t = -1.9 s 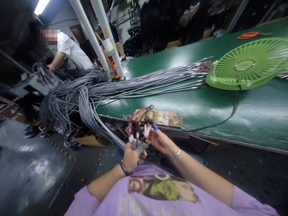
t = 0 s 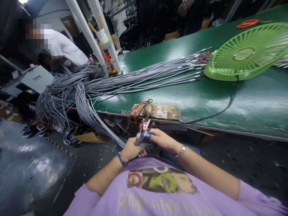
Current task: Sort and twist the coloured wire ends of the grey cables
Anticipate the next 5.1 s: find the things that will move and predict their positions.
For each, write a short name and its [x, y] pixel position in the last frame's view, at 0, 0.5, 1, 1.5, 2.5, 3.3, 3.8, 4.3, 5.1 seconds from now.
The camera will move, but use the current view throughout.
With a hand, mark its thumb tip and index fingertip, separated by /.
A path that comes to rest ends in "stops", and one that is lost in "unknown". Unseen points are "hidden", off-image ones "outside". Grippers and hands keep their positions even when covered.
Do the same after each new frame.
bunch of grey cables with coloured wire ends: [140, 137] [134, 135] [129, 135] [138, 137] [128, 135] [129, 137] [126, 136] [131, 137] [136, 139]
left hand: [150, 143]/[145, 148] [147, 138]/[145, 145] [142, 138]/[142, 143] [150, 143]/[145, 145] [140, 134]/[141, 140] [141, 136]/[142, 144] [138, 135]/[140, 143] [145, 142]/[142, 148] [149, 148]/[142, 152]
right hand: [145, 134]/[145, 137] [144, 137]/[148, 140] [144, 131]/[148, 135] [141, 138]/[145, 140] [141, 135]/[144, 137] [139, 134]/[142, 136] [139, 135]/[143, 137] [144, 138]/[143, 135] [144, 142]/[142, 139]

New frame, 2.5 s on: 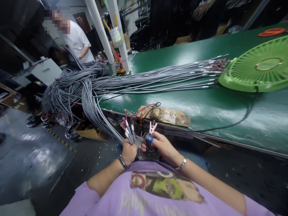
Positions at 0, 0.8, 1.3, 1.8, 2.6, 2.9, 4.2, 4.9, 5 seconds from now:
bunch of grey cables with coloured wire ends: [130, 136] [132, 138] [129, 137] [134, 139] [139, 141] [141, 141] [136, 131] stops
left hand: [144, 136]/[143, 143] [144, 138]/[144, 147] [141, 137]/[142, 145] [149, 145]/[144, 150] [152, 151]/[144, 155] [152, 153]/[144, 157] [151, 135]/[148, 141] stops
right hand: [145, 137]/[147, 139] [143, 136]/[146, 139] [144, 137]/[147, 140] [147, 141]/[146, 137] [147, 145]/[145, 141] [144, 145]/[143, 141] [155, 120]/[142, 127] [153, 122]/[146, 126] [153, 122]/[146, 126]

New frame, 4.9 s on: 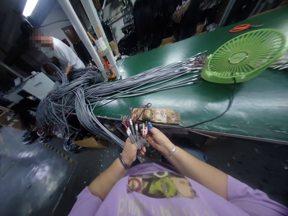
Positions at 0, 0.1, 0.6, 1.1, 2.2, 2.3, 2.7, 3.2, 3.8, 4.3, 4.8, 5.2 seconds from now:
bunch of grey cables with coloured wire ends: [133, 135] [133, 135] [133, 136] [131, 139] [132, 137] [132, 137] [130, 141] [133, 139] [130, 142] [133, 139] [132, 141] [132, 147]
left hand: [148, 138]/[146, 143] [148, 138]/[146, 143] [148, 139]/[146, 146] [144, 140]/[145, 146] [145, 138]/[146, 144] [144, 139]/[145, 144] [141, 140]/[143, 145] [144, 138]/[145, 145] [141, 140]/[143, 145] [144, 137]/[143, 143] [144, 138]/[144, 144] [143, 145]/[143, 151]
right hand: [147, 124]/[142, 128] [147, 124]/[142, 128] [148, 121]/[141, 127] [148, 123]/[141, 129] [146, 122]/[141, 127] [147, 122]/[141, 127] [147, 123]/[143, 128] [146, 123]/[143, 127] [146, 124]/[142, 128] [148, 125]/[141, 129] [149, 124]/[142, 129] [145, 143]/[143, 144]

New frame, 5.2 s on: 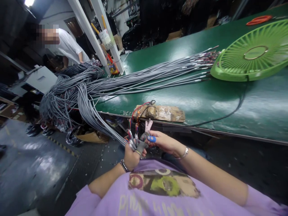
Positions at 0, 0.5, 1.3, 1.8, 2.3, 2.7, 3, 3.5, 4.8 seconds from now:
bunch of grey cables with coloured wire ends: [134, 143] [134, 142] [140, 141] [134, 138] [131, 138] [133, 136] [134, 138] stops
left hand: [145, 141]/[144, 147] [146, 141]/[144, 147] [153, 148]/[147, 151] [145, 140]/[143, 146] [143, 138]/[143, 144] [145, 138]/[146, 142] [146, 139]/[145, 146] [141, 137]/[143, 142] [143, 135]/[143, 141]
right hand: [147, 140]/[145, 141] [149, 130]/[150, 132] [142, 142]/[145, 144] [147, 141]/[149, 141] [142, 139]/[147, 141] [149, 134]/[146, 136] [143, 136]/[144, 140] [150, 130]/[147, 133] [149, 120]/[145, 126]

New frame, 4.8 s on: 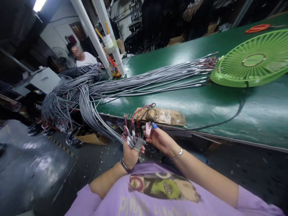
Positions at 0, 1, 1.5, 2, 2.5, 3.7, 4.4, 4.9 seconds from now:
bunch of grey cables with coloured wire ends: [132, 141] [137, 140] [130, 140] [133, 139] [165, 151] [136, 146] [136, 147] [138, 144]
left hand: [142, 138]/[143, 144] [147, 138]/[143, 143] [140, 139]/[141, 145] [143, 139]/[144, 144] [163, 155]/[162, 155] [146, 145]/[149, 142] [148, 148]/[143, 153] [149, 153]/[145, 153]
right hand: [149, 123]/[145, 129] [151, 123]/[146, 128] [155, 130]/[153, 134] [160, 139]/[160, 141] [170, 153]/[166, 149] [144, 152]/[148, 153] [147, 148]/[148, 148] [144, 146]/[145, 147]

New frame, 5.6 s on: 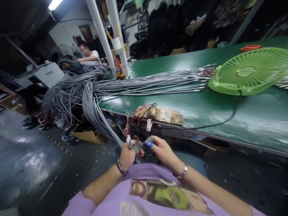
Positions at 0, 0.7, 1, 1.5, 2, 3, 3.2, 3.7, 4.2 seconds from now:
bunch of grey cables with coloured wire ends: [130, 143] [136, 144] [138, 142] [136, 140] [132, 139] [137, 131] [138, 131] [137, 136] [137, 133]
left hand: [143, 142]/[143, 151] [149, 146]/[143, 153] [150, 145]/[143, 152] [147, 141]/[143, 152] [146, 139]/[141, 149] [149, 138]/[146, 145] [150, 139]/[146, 145] [152, 142]/[144, 150] [150, 138]/[147, 145]
right hand: [145, 141]/[148, 146] [142, 141]/[145, 145] [142, 141]/[144, 143] [142, 137]/[146, 141] [150, 133]/[153, 139] [150, 123]/[143, 128] [150, 123]/[143, 128] [152, 123]/[146, 129] [152, 121]/[145, 129]

